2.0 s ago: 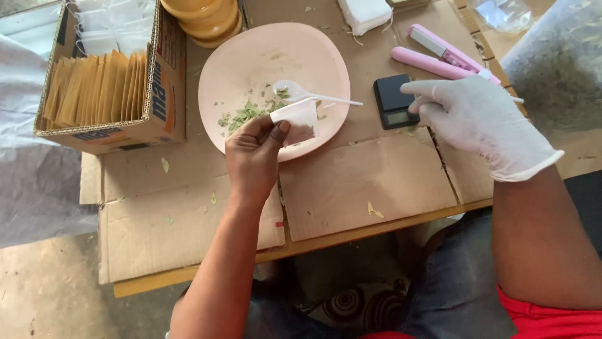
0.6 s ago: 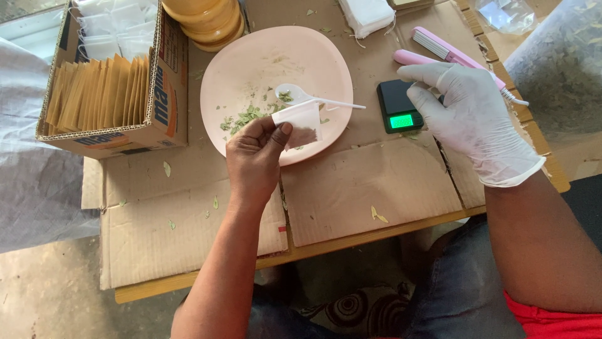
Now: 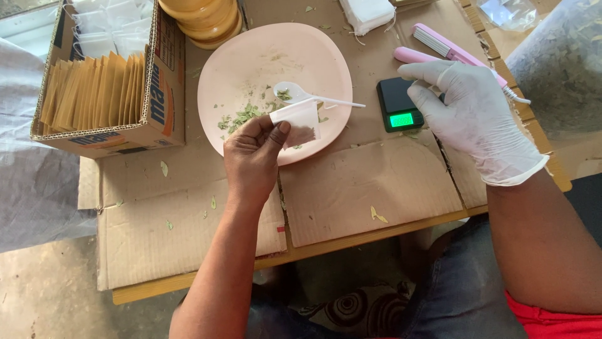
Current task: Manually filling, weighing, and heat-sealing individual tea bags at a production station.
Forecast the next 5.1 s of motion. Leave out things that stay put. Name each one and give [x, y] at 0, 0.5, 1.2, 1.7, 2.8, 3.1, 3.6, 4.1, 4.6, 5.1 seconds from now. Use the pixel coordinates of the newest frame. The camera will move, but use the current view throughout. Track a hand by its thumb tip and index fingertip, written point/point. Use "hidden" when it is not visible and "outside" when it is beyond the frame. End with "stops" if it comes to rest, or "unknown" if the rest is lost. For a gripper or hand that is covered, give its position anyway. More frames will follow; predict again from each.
white filled tea bag: [297, 123] [298, 124] [300, 125] [323, 128] [405, 84] stops
left hand: [286, 124]/[286, 117] [288, 125]/[288, 119] [289, 126]/[289, 123] [309, 131]/[309, 127] [264, 119]/[268, 114] stops
right hand: [417, 88]/[401, 75] [418, 89]/[401, 75] [417, 90]/[402, 76] [358, 122]/[348, 91] [422, 66]/[409, 68] [423, 69]/[404, 66] [418, 71]/[400, 50] [433, 62]/[413, 63] [431, 59]/[419, 35] [427, 57]/[417, 37]

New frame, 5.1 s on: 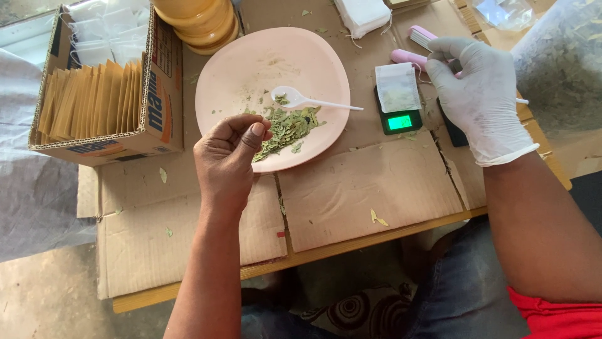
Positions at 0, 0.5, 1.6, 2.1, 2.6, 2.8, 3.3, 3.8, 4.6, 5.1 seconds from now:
right hand: [423, 59]/[413, 39] [423, 60]/[414, 52] [424, 58]/[412, 56] [428, 58]/[418, 63] [422, 57]/[413, 55] [424, 58]/[411, 56] [426, 58]/[414, 58] [427, 59]/[413, 57] [415, 59]/[412, 34] [400, 59]/[380, 65]

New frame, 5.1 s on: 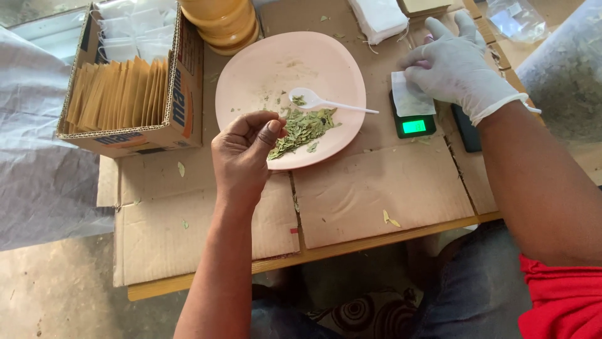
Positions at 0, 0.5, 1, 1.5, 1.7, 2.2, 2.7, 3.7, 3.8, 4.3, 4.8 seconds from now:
white filled tea bag: [412, 94] [406, 95] [297, 122] [282, 123] [278, 120] [295, 113] [321, 107] [365, 99] [368, 105] [374, 111] [375, 111]
pink heat-sealing iron: [426, 57] [426, 57] [426, 57] [426, 57] [426, 57] [426, 57] [493, 49] [492, 35] [472, 46] [459, 57] [458, 58]
left hand: [277, 122]/[279, 119] [275, 122]/[276, 116] [314, 139]/[303, 110] [283, 124]/[285, 115] [278, 123]/[278, 111] [293, 117]/[293, 104] [320, 111]/[319, 99] [360, 102]/[354, 81] [362, 103]/[358, 86] [365, 105]/[357, 85] [366, 108]/[359, 83]
right hand: [416, 65]/[396, 70] [417, 63]/[412, 69] [309, 102]/[303, 106] [330, 107]/[318, 89] [390, 83]/[383, 70] [455, 70]/[465, 44] [441, 77]/[463, 70] [420, 100]/[415, 61] [413, 109]/[408, 67] [405, 112]/[401, 75] [403, 109]/[400, 78]

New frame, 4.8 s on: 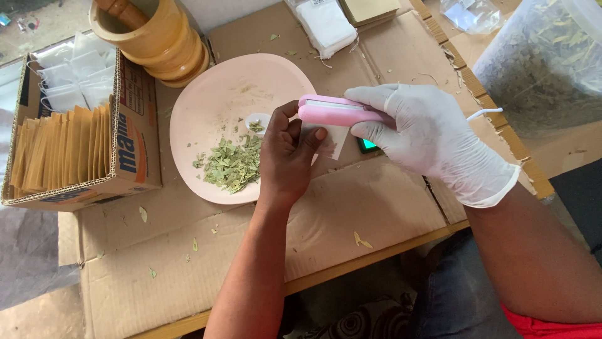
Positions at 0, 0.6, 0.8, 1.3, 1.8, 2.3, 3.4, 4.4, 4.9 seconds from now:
left hand: [319, 130]/[310, 105] [321, 131]/[312, 105] [322, 131]/[311, 106] [322, 131]/[312, 105] [323, 131]/[312, 106] [324, 132]/[312, 106] [323, 128]/[315, 110] [329, 141]/[320, 121] [329, 137]/[320, 124]

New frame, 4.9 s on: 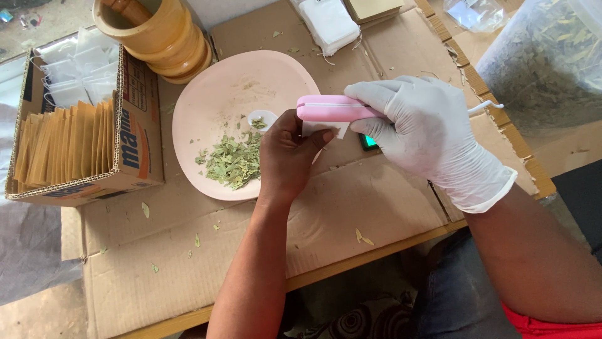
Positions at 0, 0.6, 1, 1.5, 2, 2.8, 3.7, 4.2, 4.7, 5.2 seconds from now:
left hand: [331, 134]/[322, 121] [329, 131]/[318, 132] [329, 131]/[321, 131] [327, 131]/[321, 128] [327, 132]/[319, 131] [330, 131]/[316, 135] [330, 129]/[320, 135] [327, 126]/[321, 130] [322, 125]/[322, 123] [322, 124]/[322, 125]

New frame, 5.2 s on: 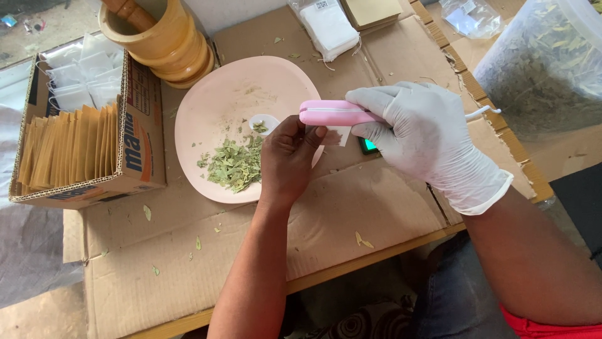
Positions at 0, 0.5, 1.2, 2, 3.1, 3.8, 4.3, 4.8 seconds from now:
white filled tea bag: [331, 133] [330, 133] [330, 133] [329, 135] [227, 184] [232, 196] [233, 200] [235, 202]
pink heat-sealing iron: [352, 114] [351, 113] [351, 115] [351, 108] [430, 67] stops
left hand: [322, 128]/[322, 129] [321, 128]/[323, 128] [322, 127]/[322, 128] [321, 127]/[323, 130] [222, 189]/[220, 192] [227, 199]/[227, 197] [223, 202]/[213, 191] [220, 203]/[212, 191]
right hand: [347, 121]/[349, 98] [349, 121]/[350, 98] [349, 123]/[349, 97] [355, 126]/[349, 88] [389, 120]/[375, 62] [395, 129]/[382, 99] [411, 90]/[401, 66] [396, 120]/[390, 89]

